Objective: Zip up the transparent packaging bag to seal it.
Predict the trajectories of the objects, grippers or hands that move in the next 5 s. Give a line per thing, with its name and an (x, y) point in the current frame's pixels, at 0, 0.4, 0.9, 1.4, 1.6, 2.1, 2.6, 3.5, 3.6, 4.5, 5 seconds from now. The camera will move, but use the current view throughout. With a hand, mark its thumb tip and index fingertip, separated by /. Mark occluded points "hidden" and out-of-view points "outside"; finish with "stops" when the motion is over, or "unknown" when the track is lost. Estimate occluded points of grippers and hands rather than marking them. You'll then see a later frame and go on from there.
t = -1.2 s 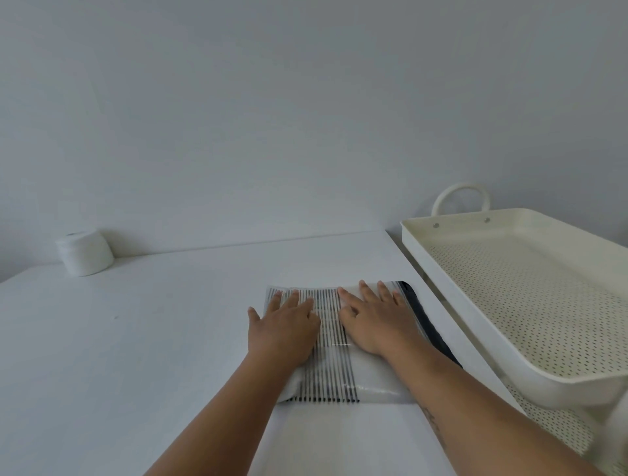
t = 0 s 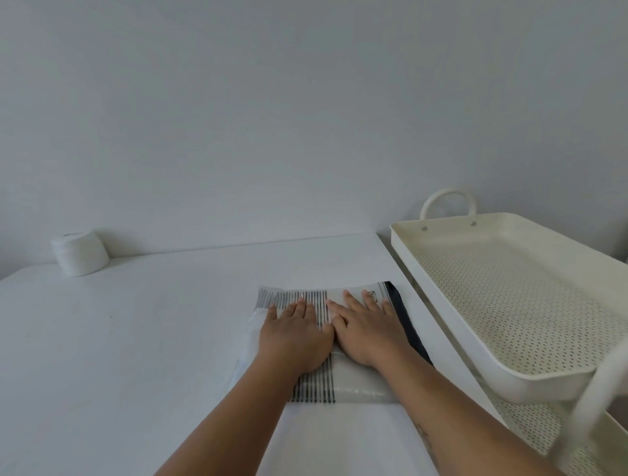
striped transparent zip bag: (330, 345) (330, 346) (329, 346) (330, 346) (330, 344) (322, 367) (317, 356) (308, 349) (309, 348) (306, 354) (302, 352)
left hand: (325, 320)/(310, 296) (327, 322)/(312, 297) (327, 323)/(313, 298) (328, 324)/(313, 298) (329, 326)/(315, 300) (321, 322)/(317, 283) (328, 342)/(303, 307) (314, 348)/(300, 310) (314, 348)/(302, 312) (303, 351)/(298, 318) (293, 339)/(285, 314)
right hand: (334, 312)/(327, 293) (336, 312)/(328, 292) (337, 315)/(330, 295) (338, 316)/(329, 296) (340, 316)/(330, 296) (350, 328)/(354, 315) (333, 329)/(325, 303) (332, 336)/(325, 305) (332, 336)/(325, 305) (321, 344)/(316, 312) (320, 342)/(320, 310)

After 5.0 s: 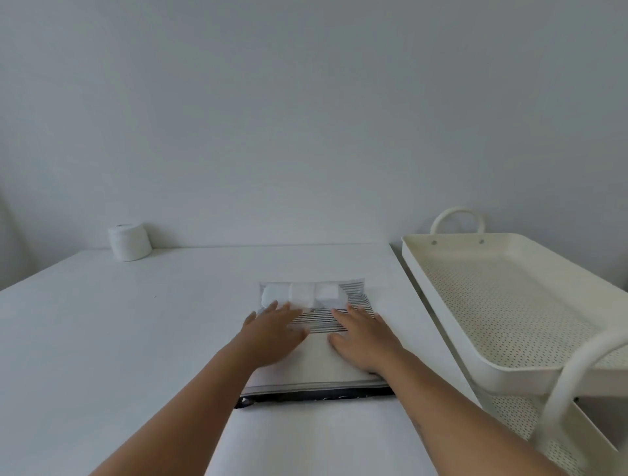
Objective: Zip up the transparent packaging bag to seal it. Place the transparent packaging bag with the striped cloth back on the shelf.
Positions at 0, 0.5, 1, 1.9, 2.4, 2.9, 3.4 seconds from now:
striped transparent zip bag: (314, 338) (318, 342) (320, 327) (427, 271) (548, 227) (510, 214) (506, 280)
left hand: (307, 325)/(302, 305) (326, 357)/(312, 350) (308, 358)/(314, 359) (370, 171)/(371, 169) (505, 136)/(499, 144) (500, 182)/(500, 185) (523, 307)/(518, 305)
right hand: (330, 330)/(332, 304) (336, 338)/(335, 334) (353, 356)/(342, 357) (459, 156)/(448, 160) (587, 129)/(575, 135) (559, 176)/(543, 181) (567, 317)/(547, 302)

